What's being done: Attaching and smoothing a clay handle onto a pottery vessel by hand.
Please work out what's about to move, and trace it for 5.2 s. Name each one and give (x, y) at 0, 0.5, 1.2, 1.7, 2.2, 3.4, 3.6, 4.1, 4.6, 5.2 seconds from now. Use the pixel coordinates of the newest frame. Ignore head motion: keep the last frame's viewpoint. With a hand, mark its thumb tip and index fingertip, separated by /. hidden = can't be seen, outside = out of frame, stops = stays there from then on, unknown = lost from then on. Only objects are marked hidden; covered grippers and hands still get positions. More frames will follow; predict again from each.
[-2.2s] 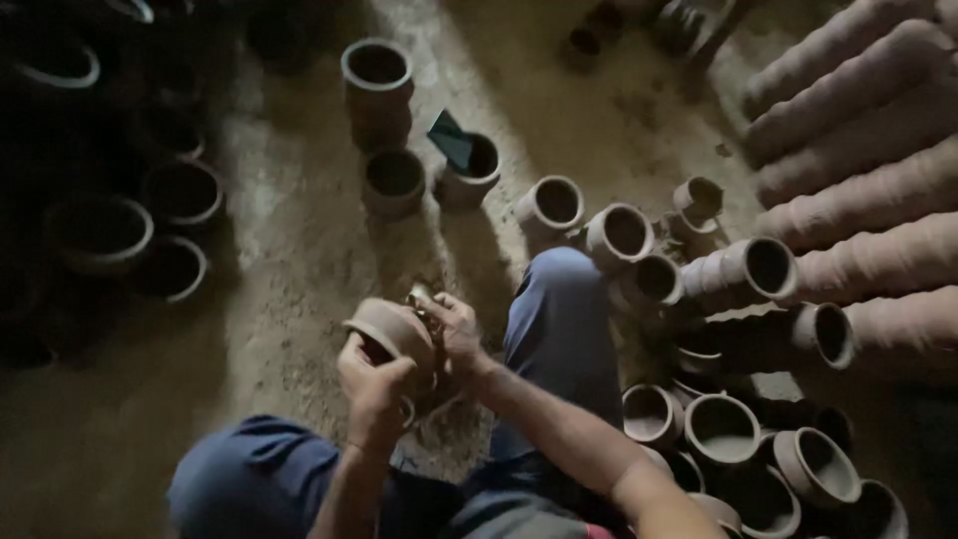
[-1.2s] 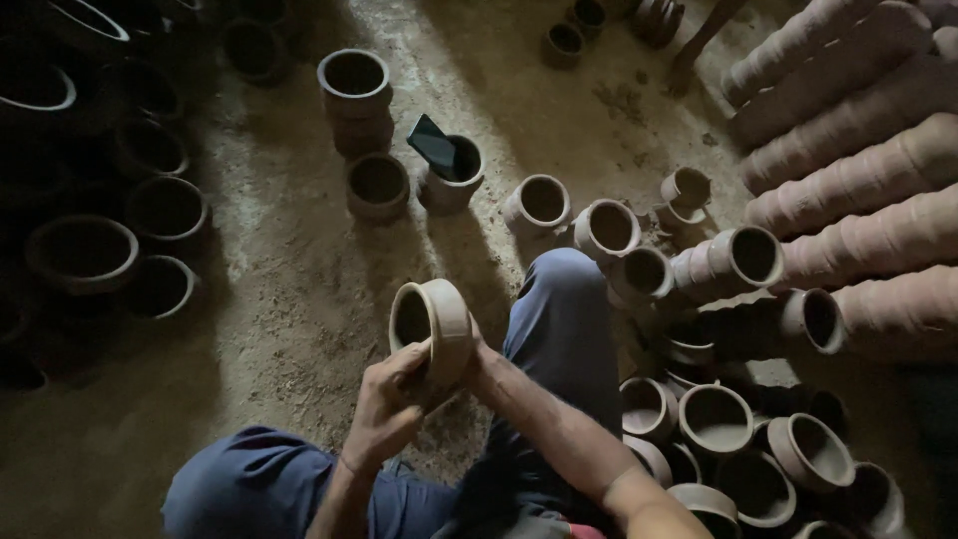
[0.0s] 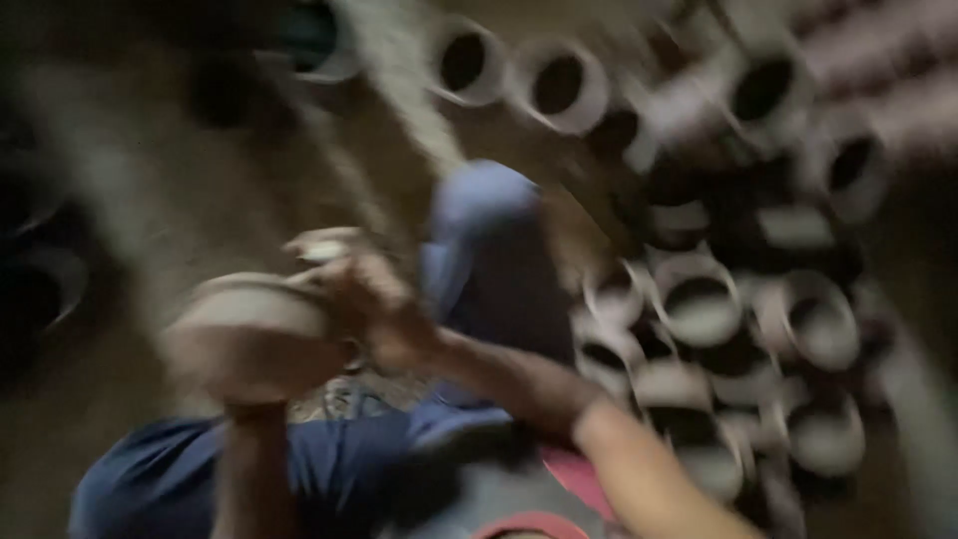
small unfired clay pot: (254, 338) (489, 267) (811, 407) (767, 389) (756, 390) hidden hidden hidden hidden hidden
small unfired clay pot: (464, 63) (464, 63) (464, 63) (464, 63) (464, 63) (464, 63) (468, 62) (456, 59) (284, 215) (296, 255)
small ring-shaped scraping tool: (323, 249) (584, 374) (868, 379) (835, 412) (834, 409) (514, 116) (468, 73) (475, 22) (317, 248) (345, 183)
left hand: (329, 330)/(313, 294) (651, 359)/(653, 289) (476, 290)/(492, 279) unknown
right hand: (403, 240)/(373, 239) (676, 288)/(608, 252) (838, 364)/(838, 368) (876, 408)/(824, 391) (873, 414)/(832, 393) outside/(434, 11) (475, 86)/(479, 87) (464, 42)/(471, 45) (310, 255)/(328, 242) (321, 191)/(330, 154)

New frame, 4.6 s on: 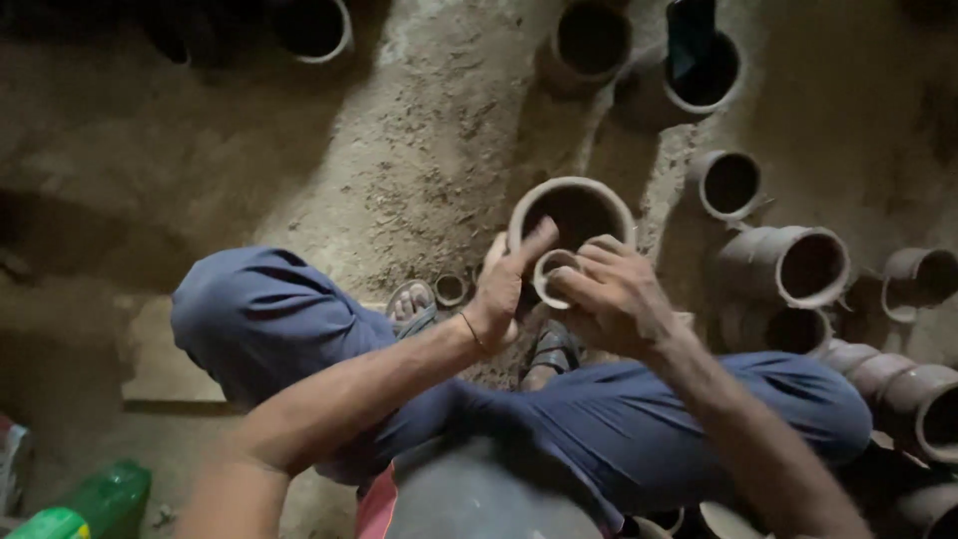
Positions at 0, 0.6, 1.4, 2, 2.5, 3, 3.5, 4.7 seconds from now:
small unfired clay pot: (570, 232) (516, 240) (527, 253) (563, 333) (541, 237) (549, 248) (568, 329) (546, 276)
small ring-shaped scraping tool: (558, 279) (624, 237) (590, 247) (552, 275) (618, 233) (614, 241) (549, 278) (595, 243)
left hand: (541, 224)/(556, 234) (505, 270)/(487, 245) (514, 279)/(490, 246) (546, 303)/(538, 278) (537, 270)/(508, 226) (532, 279)/(505, 235) (525, 303)/(534, 269) (509, 295)/(512, 247)
right hand: (552, 283)/(568, 278) (606, 230)/(632, 193) (591, 254)/(604, 214) (565, 263)/(548, 250) (624, 240)/(625, 210) (616, 254)/(629, 214) (561, 291)/(541, 256) (607, 266)/(601, 217)

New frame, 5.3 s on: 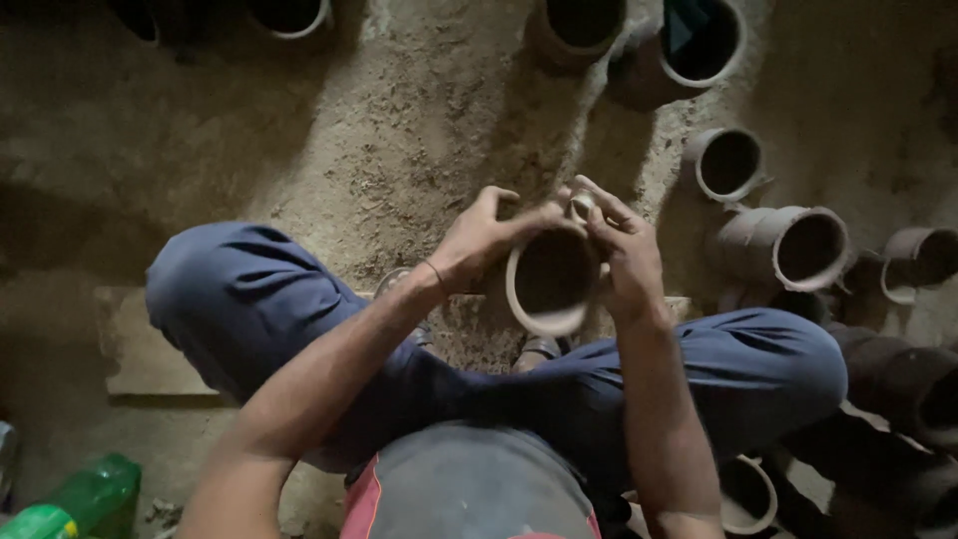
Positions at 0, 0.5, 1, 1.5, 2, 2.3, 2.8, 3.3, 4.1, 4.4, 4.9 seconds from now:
small unfired clay pot: (554, 277) (528, 226) (541, 266) (552, 287) (548, 280) (544, 279) (547, 285) (546, 284) (546, 284) (543, 284) (541, 302)
small ring-shaped scraping tool: (584, 208) (587, 205) (557, 215) (625, 203) (583, 237) (576, 238) (574, 242) (577, 239) (582, 237) (575, 240) (543, 259)
left hand: (553, 232)/(514, 208) (495, 246)/(481, 190) (498, 267)/(514, 203) (510, 279)/(517, 178) (508, 277)/(521, 168) (508, 279)/(519, 167) (520, 278)/(528, 173) (510, 275)/(527, 176) (509, 272)/(526, 175) (512, 272)/(528, 179) (523, 281)/(536, 168)
right hand: (589, 210)/(576, 183) (594, 216)/(604, 184) (566, 235)/(555, 200) (599, 215)/(616, 170) (572, 261)/(566, 208) (568, 259)/(564, 212) (561, 265)/(558, 218) (576, 258)/(567, 214) (585, 248)/(577, 205) (561, 254)/(559, 210) (536, 288)/(528, 226)

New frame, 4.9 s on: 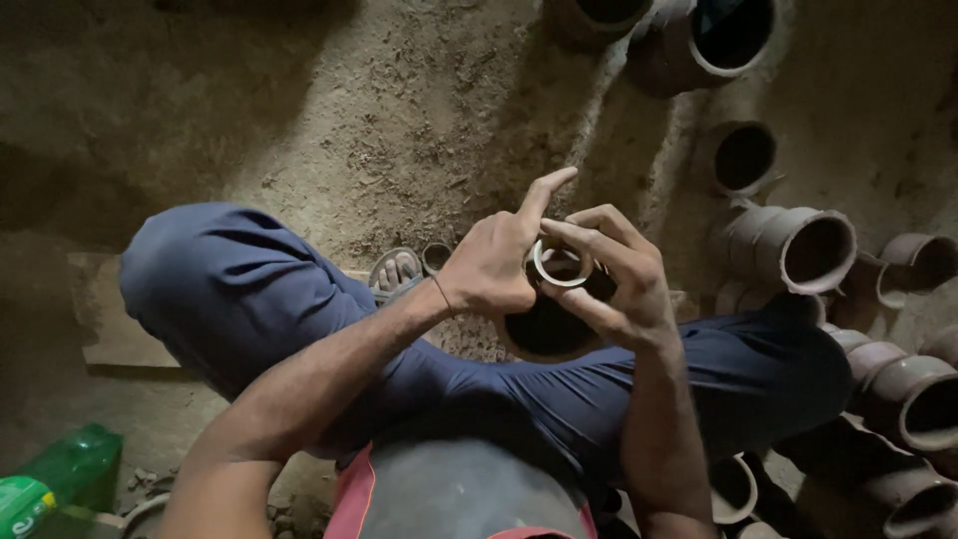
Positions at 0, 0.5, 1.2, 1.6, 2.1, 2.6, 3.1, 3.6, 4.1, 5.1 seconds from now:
small unfired clay pot: (554, 302) (550, 252) (579, 222) (571, 288) (559, 250) (521, 149) (612, 250) (561, 264) (545, 277) (575, 270)
small ring-shaped scraping tool: (563, 259) (626, 240) (669, 193) (612, 242) (639, 239) (563, 244) (600, 237) (630, 232) (594, 261) (654, 276)
left hand: (537, 278)/(563, 162) (513, 240)/(532, 126) (541, 232)/(503, 173) (549, 271)/(571, 227) (526, 251)/(541, 195) (492, 186)/(475, 135) (569, 243)/(567, 169) (555, 222)/(531, 253) (555, 227)/(535, 260) (553, 228)/(541, 263)
right hand: (553, 288)/(550, 223) (602, 256)/(633, 197) (689, 209)/(667, 170) (591, 264)/(602, 208) (608, 254)/(645, 201) (546, 250)/(584, 214) (638, 247)/(623, 203) (654, 241)/(625, 216) (566, 264)/(606, 224) (625, 282)/(648, 239)

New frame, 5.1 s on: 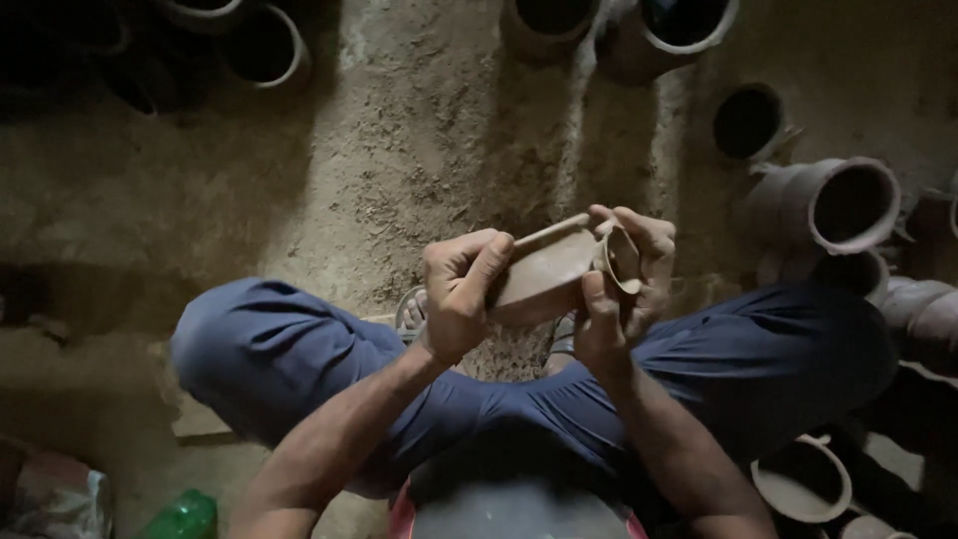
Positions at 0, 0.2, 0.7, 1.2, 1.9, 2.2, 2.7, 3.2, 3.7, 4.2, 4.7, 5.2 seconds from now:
small unfired clay pot: (542, 273) (542, 275) (555, 287) (533, 284) (519, 296) (520, 298) (523, 296) (519, 294) (534, 267) (534, 266) (524, 279) (534, 267)
small ring-shaped scraping tool: (620, 259) (605, 271) (592, 209) (585, 255) (559, 267) (561, 268) (559, 267) (557, 268) (578, 299) (595, 343) (551, 280) (571, 300)
left hand: (506, 238)/(509, 272) (512, 238)/(504, 279) (522, 266)/(505, 299) (517, 239)/(514, 274) (521, 245)/(527, 279) (522, 246)/(527, 281) (519, 245)/(524, 279) (519, 242)/(526, 278) (512, 233)/(512, 264) (502, 227)/(508, 262) (517, 250)/(533, 265) (499, 221)/(512, 261)
right hand: (590, 273)/(606, 222) (586, 281)/(606, 223) (622, 199)/(577, 191) (566, 256)/(580, 207) (530, 274)/(556, 229) (533, 272)/(558, 235) (536, 287)/(557, 230) (538, 288)/(550, 244) (546, 302)/(570, 256) (562, 329)/(584, 288) (521, 315)/(547, 246) (528, 301)/(570, 255)

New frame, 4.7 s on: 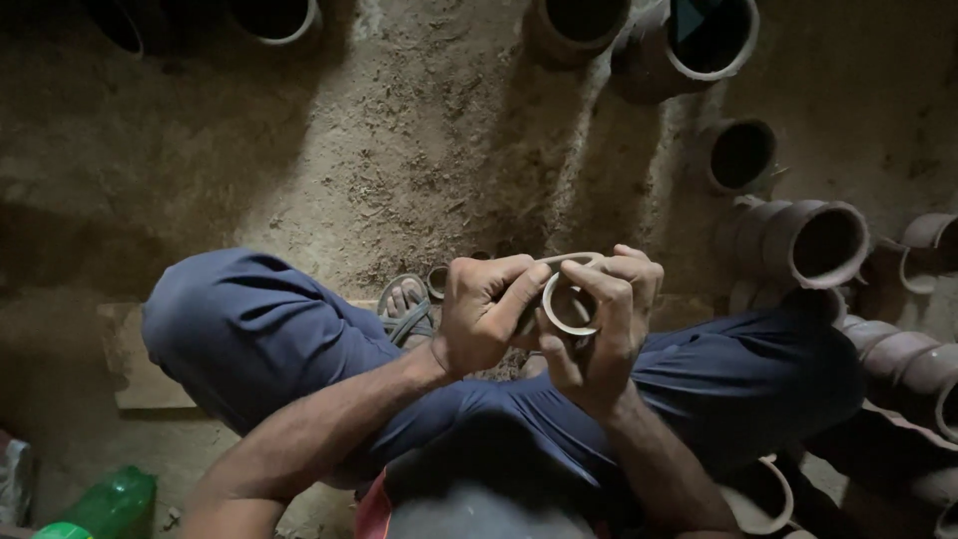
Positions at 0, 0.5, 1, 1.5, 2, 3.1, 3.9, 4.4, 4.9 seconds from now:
small unfired clay pot: (542, 298) (549, 286) (538, 286) (533, 281) (558, 264) (580, 302) (561, 310) (541, 314) (531, 322)
small ring-shaped scraping tool: (572, 302) (591, 325) (575, 300) (569, 310) (634, 263) (614, 230) (589, 241) (577, 316) (566, 300)
left hand: (541, 268)/(551, 285) (522, 236)/(526, 277) (518, 233)/(533, 274) (504, 221)/(544, 250) (508, 233)/(513, 267) (530, 286)/(526, 320) (527, 275)/(516, 318) (533, 263)/(524, 304) (540, 269)/(555, 292)
right hand: (540, 334)/(570, 268) (548, 321)/(596, 281) (540, 294)/(580, 258) (537, 306)/(572, 278) (638, 277)/(635, 251) (640, 233)/(607, 199) (631, 234)/(588, 220) (558, 309)/(594, 259) (535, 328)/(564, 265)

